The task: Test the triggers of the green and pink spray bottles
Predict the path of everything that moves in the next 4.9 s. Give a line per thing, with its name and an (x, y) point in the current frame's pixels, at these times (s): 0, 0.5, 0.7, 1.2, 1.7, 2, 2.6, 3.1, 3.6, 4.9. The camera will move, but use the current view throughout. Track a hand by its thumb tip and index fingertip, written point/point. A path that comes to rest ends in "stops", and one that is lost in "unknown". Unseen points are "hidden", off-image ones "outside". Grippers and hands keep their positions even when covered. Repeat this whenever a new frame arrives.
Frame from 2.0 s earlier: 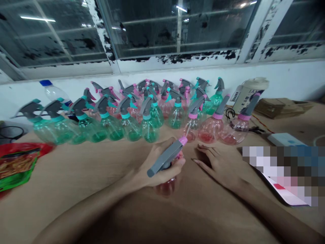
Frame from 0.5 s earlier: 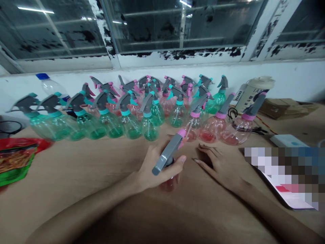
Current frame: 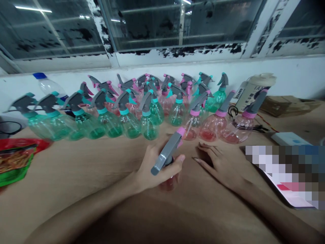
pink spray bottle with grey trigger: (169, 167) (168, 168) (168, 169) (169, 167) (167, 167) (169, 167) (168, 167) (169, 169) (168, 155) (172, 118)
left hand: (182, 157)/(181, 145) (180, 153)/(181, 151) (180, 154)/(180, 153) (179, 153)/(181, 147) (178, 152)/(178, 151) (181, 153)/(181, 146) (183, 152)/(180, 149) (188, 175)/(174, 130) (171, 154)/(167, 147) (179, 141)/(176, 123)

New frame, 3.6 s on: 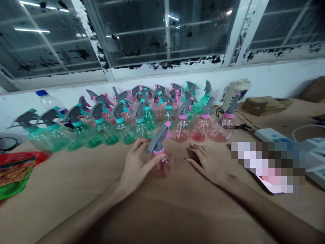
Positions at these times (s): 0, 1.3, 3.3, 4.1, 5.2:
pink spray bottle with grey trigger: (159, 156) (162, 123) stops
pink spray bottle with grey trigger: (182, 123) (182, 123) (182, 123) hidden (165, 160)
left hand: (162, 155)/(158, 149) (169, 143)/(165, 128) (149, 182)/(150, 163) unknown

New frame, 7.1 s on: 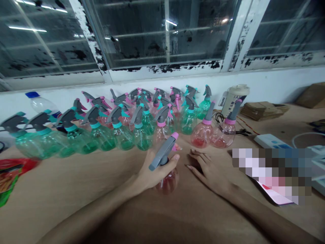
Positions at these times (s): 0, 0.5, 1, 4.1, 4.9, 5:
pink spray bottle with grey trigger: (166, 169) (166, 167) (166, 168) hidden (180, 154) (182, 147)
left hand: (176, 155)/(174, 157) (173, 156)/(172, 154) (176, 156)/(177, 150) unknown

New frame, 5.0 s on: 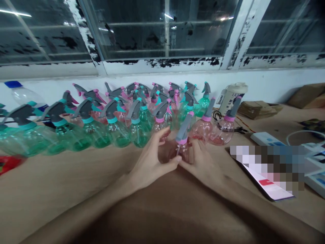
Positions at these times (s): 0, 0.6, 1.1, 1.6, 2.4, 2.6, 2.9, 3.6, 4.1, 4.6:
pink spray bottle with grey trigger: (182, 144) (183, 127) stops
pink spray bottle with grey trigger: (204, 125) (204, 125) (204, 125) (203, 124) (208, 131) (207, 145) (183, 164) (159, 170) stops
left hand: (178, 158)/(170, 130) (166, 168)/(167, 162) (168, 148)/(171, 149) (173, 151)/(176, 154) (184, 166)/(185, 169) (184, 168)/(183, 156) (191, 175)/(182, 143) (166, 158)/(167, 154) (170, 156)/(169, 150) (170, 157)/(167, 154)
right hand: (176, 158)/(183, 142) (175, 135)/(188, 126) (175, 132)/(187, 124) (197, 135)/(200, 132) (203, 133)/(210, 127) (201, 153)/(206, 137) (185, 182)/(182, 162) (186, 166)/(180, 149) (187, 162)/(190, 141) (182, 175)/(179, 156)

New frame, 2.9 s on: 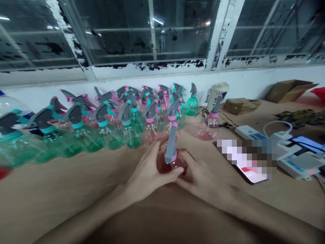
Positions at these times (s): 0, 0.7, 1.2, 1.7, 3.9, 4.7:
pink spray bottle with grey trigger: (171, 158) (148, 165) (149, 165) (148, 163) hidden (147, 161)
left hand: (179, 168)/(170, 140) (155, 154)/(157, 151) (160, 153)/(159, 147) (160, 153)/(157, 151) unknown
right hand: (174, 176)/(172, 157) (177, 162)/(171, 147) (177, 158)/(179, 138) (175, 171)/(171, 154) (179, 170)/(178, 150) (179, 169)/(179, 151)

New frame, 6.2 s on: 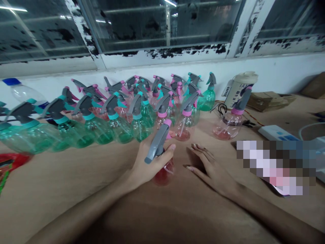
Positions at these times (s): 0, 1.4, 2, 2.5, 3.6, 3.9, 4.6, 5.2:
pink spray bottle with grey trigger: (161, 159) (210, 144) (211, 122) (209, 120) stops
pink spray bottle with grey trigger: (232, 120) (232, 120) (232, 120) (232, 120) (232, 119) (232, 119) (238, 145) (175, 171)
left hand: (172, 146)/(165, 153) (178, 162)/(176, 147) (177, 165)/(176, 153) (177, 165)/(177, 153) (177, 163)/(176, 152) (176, 163)/(176, 152) (178, 164)/(179, 152) (192, 160)/(190, 135)
right hand: (191, 168)/(191, 148) (205, 162)/(211, 136) (205, 131)/(213, 121) (204, 129)/(212, 115) unknown

